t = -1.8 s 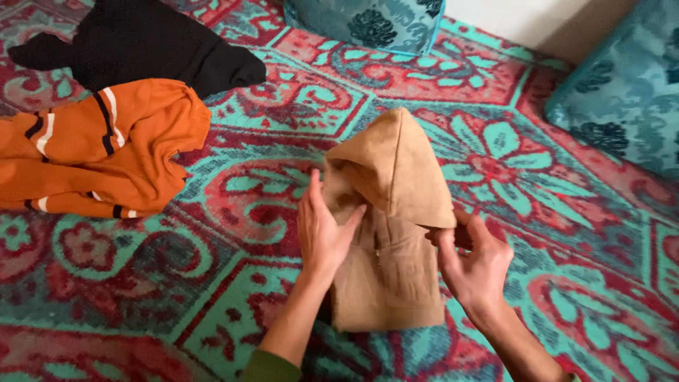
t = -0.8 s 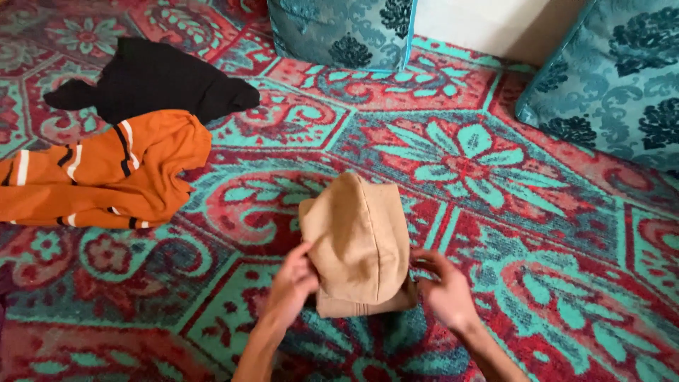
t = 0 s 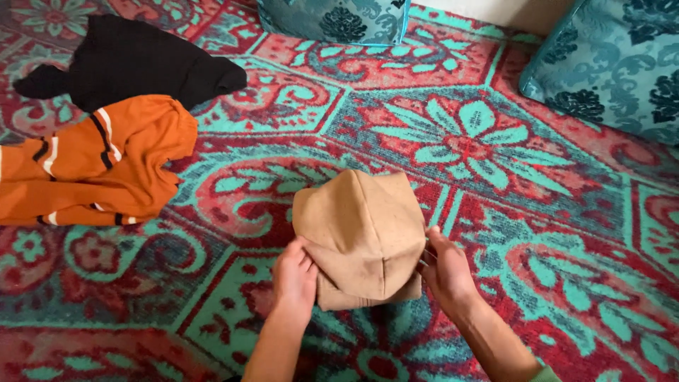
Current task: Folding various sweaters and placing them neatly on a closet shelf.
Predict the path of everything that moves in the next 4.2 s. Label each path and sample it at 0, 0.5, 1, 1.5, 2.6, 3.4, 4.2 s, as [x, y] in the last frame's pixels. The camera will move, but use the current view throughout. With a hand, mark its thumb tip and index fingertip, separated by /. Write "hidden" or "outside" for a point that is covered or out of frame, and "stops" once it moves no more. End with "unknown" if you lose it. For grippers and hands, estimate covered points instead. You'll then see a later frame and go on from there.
tan zip hoodie: [360, 240] [358, 239] [356, 242] [361, 238] [361, 247] [395, 44] hidden
left hand: [309, 240]/[311, 240] [320, 250]/[313, 237] [337, 290]/[339, 254] [310, 225]/[311, 219] [330, 254]/[341, 247] [327, 99]/[331, 94] unknown
right hand: [431, 229]/[411, 229] [411, 242]/[406, 240] [390, 288]/[398, 280] [415, 206]/[407, 206] [408, 258]/[399, 236] outside/[547, 18] unknown

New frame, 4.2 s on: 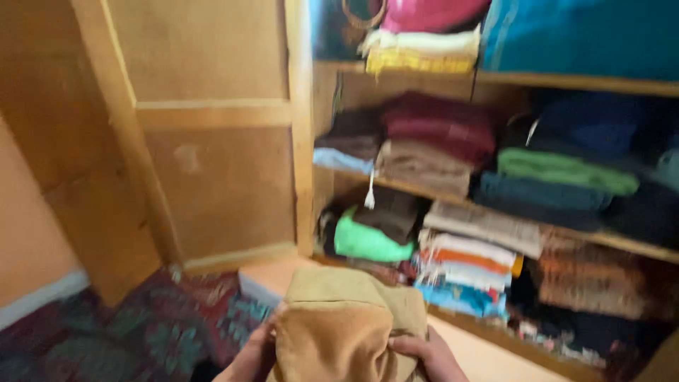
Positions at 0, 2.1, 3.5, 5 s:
tan zip hoodie: [348, 329] [442, 113] [446, 110] hidden
left hand: [261, 287]/[305, 291] [384, 120]/[388, 119] [382, 123]/[383, 119] outside
right hand: [389, 344]/[379, 317] [486, 106]/[480, 120] [342, 176]/[351, 168] outside

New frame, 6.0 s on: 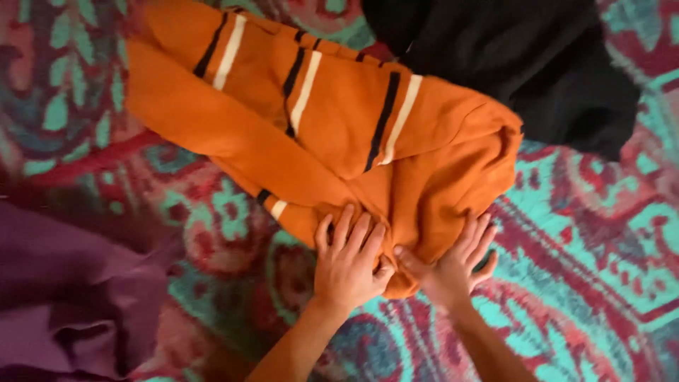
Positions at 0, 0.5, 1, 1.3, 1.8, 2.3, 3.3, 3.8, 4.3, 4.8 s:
purple sweatshirt: [72, 297] [17, 299] [29, 289] outside outside outside outside outside outside outside
left hand: [381, 256]/[385, 224] [172, 301]/[98, 295] [99, 340]/[90, 328] outside outside outside outside unknown
right hand: [399, 253]/[473, 213] [402, 250]/[488, 231] outside/[210, 339] outside outside outside outside unknown

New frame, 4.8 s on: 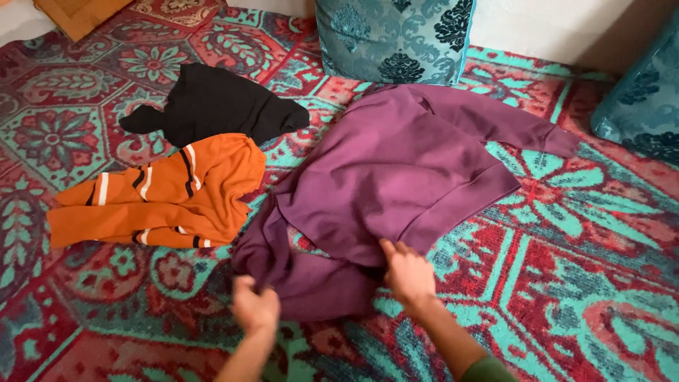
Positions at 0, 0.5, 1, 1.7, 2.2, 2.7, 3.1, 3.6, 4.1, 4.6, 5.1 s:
purple sweatshirt: [382, 186] [432, 243] [430, 233] [416, 221] [438, 215] [459, 212] [453, 208] [441, 228] [446, 237] [441, 237] [434, 244]
left hand: [266, 290]/[255, 283] [292, 331]/[285, 337] [315, 213]/[316, 219] [295, 217]/[282, 206] [400, 169]/[399, 154] [402, 172]/[403, 150] [395, 170]/[394, 155] [450, 352]/[453, 320] [457, 325]/[447, 313] [302, 286]/[294, 285] [315, 266]/[317, 235]
right hand: [396, 271]/[384, 240] [616, 351]/[603, 349] [444, 277]/[451, 269] [450, 256]/[461, 241] [512, 196]/[522, 192] [602, 181]/[644, 158] [518, 200]/[528, 184] [601, 339]/[637, 368] [604, 347]/[635, 331] [420, 343]/[415, 332] [424, 330]/[422, 325]

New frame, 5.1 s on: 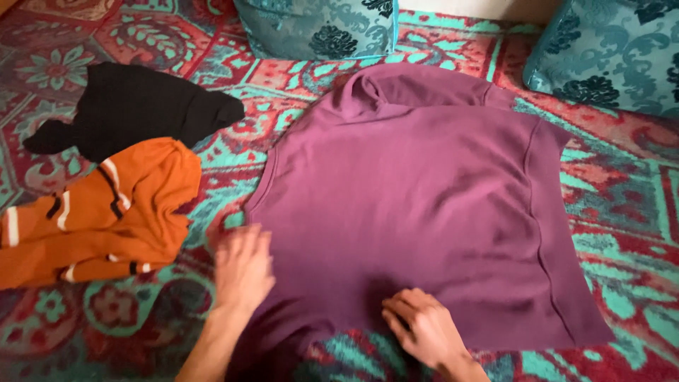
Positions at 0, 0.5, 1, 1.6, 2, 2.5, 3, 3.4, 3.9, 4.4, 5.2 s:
purple sweatshirt: [393, 218] [393, 218] [393, 218] [407, 199] [402, 184] [402, 201] [388, 193] [393, 205] stops
left hand: [269, 267]/[266, 234] [300, 203]/[299, 179] [345, 133]/[343, 112] [347, 133]/[347, 110] [347, 136]/[345, 110] [344, 136]/[334, 113] [346, 135]/[334, 110] [346, 140]/[336, 112] [341, 136]/[335, 113] [315, 173]/[308, 153] [338, 298]/[335, 270]
right hand: [385, 312]/[383, 306] [477, 213]/[490, 184] [464, 155]/[474, 132] [443, 71]/[441, 77] [457, 20]/outside [376, 93]/[384, 77] [351, 78]/[338, 64] [349, 116]/[348, 100] [458, 142]/[473, 122] [473, 196]/[491, 170] [431, 322]/[433, 281]

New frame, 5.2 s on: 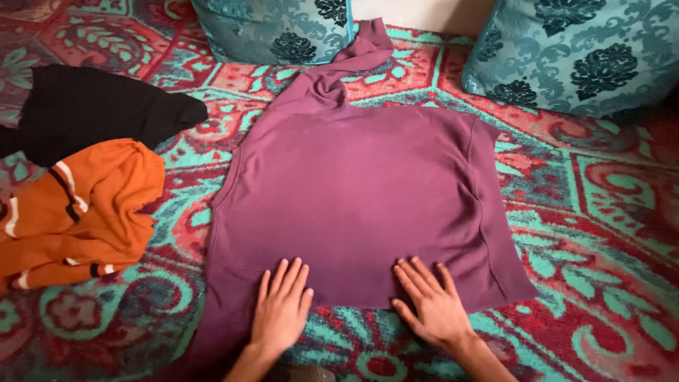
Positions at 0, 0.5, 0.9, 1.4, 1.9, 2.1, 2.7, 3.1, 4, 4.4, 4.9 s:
purple sweatshirt: [355, 207] [355, 207] [355, 207] [352, 205] [356, 210] [356, 229] [360, 212] [363, 207] [363, 207] [375, 216] [362, 203]
left hand: [311, 292]/[306, 266] [312, 312]/[308, 293] [280, 319]/[295, 294] [295, 304]/[308, 298] [283, 315]/[303, 308] [287, 326]/[301, 336] [290, 247]/[301, 242] [338, 223]/[336, 209] [320, 170]/[321, 152] [325, 172]/[324, 151] [309, 168]/[306, 151]
right hand: [395, 302]/[395, 266] [458, 302]/[444, 279] [484, 326]/[476, 289] [497, 304]/[485, 297] [512, 309]/[496, 303] [515, 317]/[517, 323] [499, 238]/[493, 227] [423, 239]/[423, 213] [393, 196]/[405, 178] [474, 157]/[489, 139] [394, 171]/[402, 151]

